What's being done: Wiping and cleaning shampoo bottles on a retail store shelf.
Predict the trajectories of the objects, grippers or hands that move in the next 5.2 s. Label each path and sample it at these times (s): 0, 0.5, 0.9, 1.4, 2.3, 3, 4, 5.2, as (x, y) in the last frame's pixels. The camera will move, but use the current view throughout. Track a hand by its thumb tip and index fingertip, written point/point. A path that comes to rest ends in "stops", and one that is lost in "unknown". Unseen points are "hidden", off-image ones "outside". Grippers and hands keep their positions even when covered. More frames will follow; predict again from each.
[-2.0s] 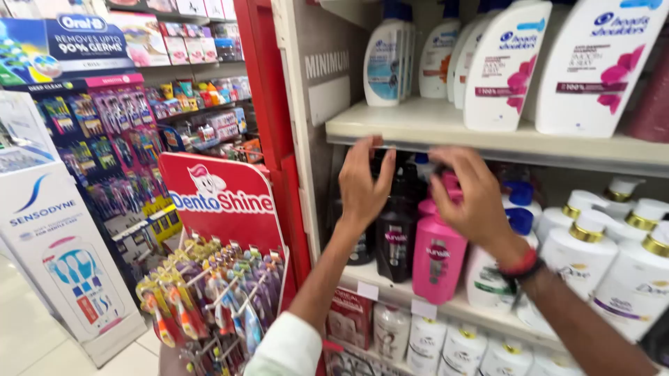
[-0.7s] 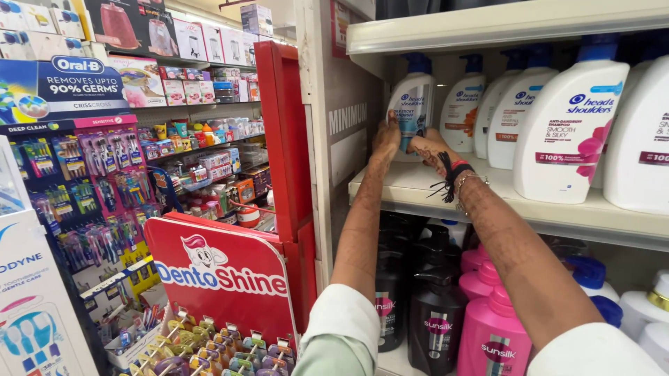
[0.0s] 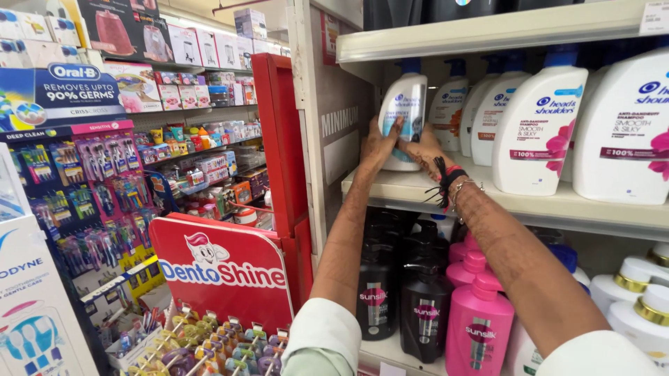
white Head & Shoulders bottle with blue label: (402, 117) (411, 130) (418, 138) (463, 271) outside outside outside hidden
white Head & Shoulders bottle with pink flower: (537, 127) (537, 127) (537, 127) hidden hidden hidden hidden (499, 112)
left hand: (400, 120)/(384, 117) (405, 118)/(397, 131) (406, 128)/(396, 140) (440, 254)/(410, 211) outside outside outside (486, 135)/(454, 122)
right hand: (398, 141)/(402, 131) (406, 137)/(410, 143) (412, 143)/(408, 144) (457, 277)/(455, 241) outside outside outside (487, 161)/(507, 157)

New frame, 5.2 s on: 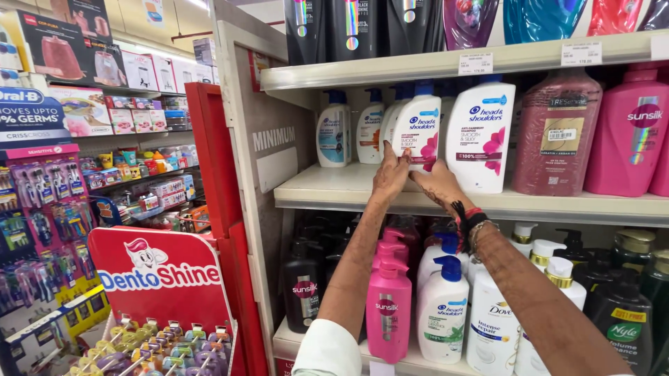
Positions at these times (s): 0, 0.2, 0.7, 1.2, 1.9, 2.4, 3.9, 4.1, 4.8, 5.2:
white Head & Shoulders bottle with pink flower: (417, 131) (418, 127) (408, 129) (413, 144) outside outside outside outside hidden hidden
left hand: (408, 150)/(384, 140) (401, 154)/(389, 140) (394, 140)/(384, 123) (397, 149)/(382, 130) outside/(429, 332) outside outside outside outside (468, 345)/(465, 334)
right hand: (411, 173)/(429, 168) (409, 170)/(430, 160) (404, 155)/(420, 130) (412, 167)/(425, 137) outside/(488, 343) outside outside outside outside (512, 365)/(517, 353)

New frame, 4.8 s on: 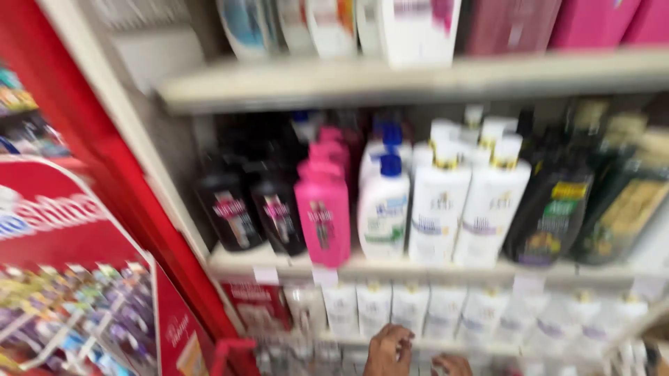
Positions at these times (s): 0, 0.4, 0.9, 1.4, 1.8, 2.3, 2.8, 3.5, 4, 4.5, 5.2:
large white Head & Shoulders bottle with pink flower: (420, 27) (420, 27) (411, 10) (417, 9) (414, 8) (418, 10) (426, 94) (485, 344) outside outside outside
left hand: (405, 344)/(408, 335) (390, 217)/(387, 207) (403, 31)/(364, 2) (411, 21)/outside (407, 10)/outside (412, 3)/outside (427, 119)/(372, 64) outside/(435, 295) outside outside outside
right hand: (435, 363)/(436, 355) (439, 233)/(443, 220) (418, 46)/(443, 21) (420, 24)/(426, 17) (417, 12)/(427, 4) (425, 6)/(434, 12) (437, 118)/(448, 96) outside/(507, 329) outside outside outside

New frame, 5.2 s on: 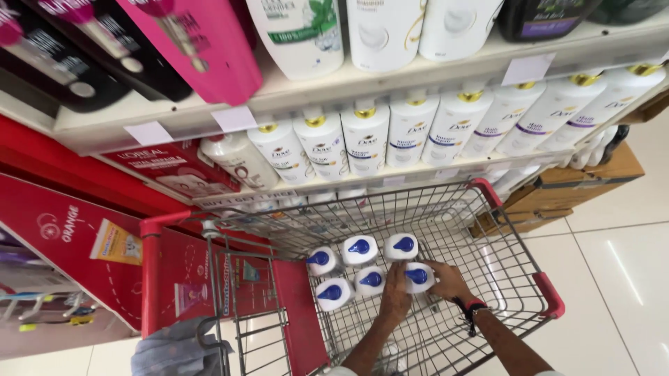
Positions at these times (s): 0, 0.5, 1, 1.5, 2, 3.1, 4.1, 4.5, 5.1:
large white Head & Shoulders bottle with pink flower: (417, 277) hidden hidden hidden hidden hidden (413, 260) stops
dusky red TRESemme bottle in plastic wrap: hidden hidden hidden hidden hidden hidden (489, 148) (468, 199) (455, 221)
left hand: (405, 287)/(403, 259) (398, 247)/(401, 227) outside outside unknown
right hand: (425, 292)/(419, 260) (434, 236)/(419, 219) outside outside outside unknown

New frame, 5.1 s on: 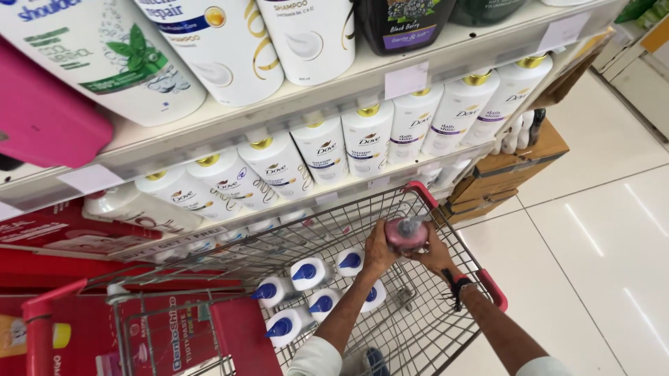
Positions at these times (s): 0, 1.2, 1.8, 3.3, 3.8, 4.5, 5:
pink Sunsilk pump bottle: hidden hidden hidden hidden hidden (440, 87) (406, 241)
left hand: (407, 249)/(389, 219) (368, 209)/(358, 178) (191, 40)/outside unknown

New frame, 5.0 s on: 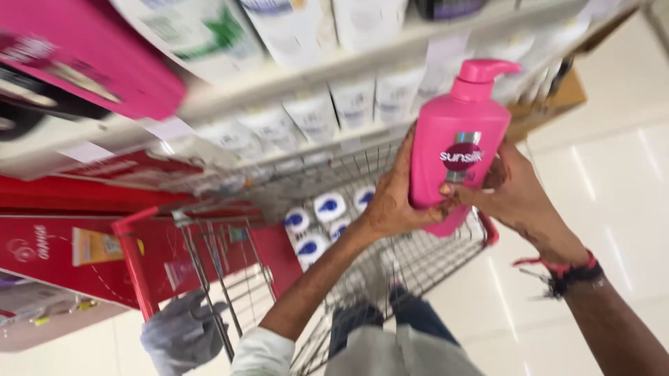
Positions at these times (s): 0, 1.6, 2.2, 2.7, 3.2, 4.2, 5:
pink Sunsilk pump bottle: (456, 155) (414, 225) (415, 227) hidden hidden hidden hidden
left hand: (446, 212)/(414, 126) (404, 233)/(407, 209) (410, 221)/(411, 199) unknown
right hand: (449, 191)/(462, 138) (407, 242)/(414, 213) (421, 235)/(422, 202) outside unknown

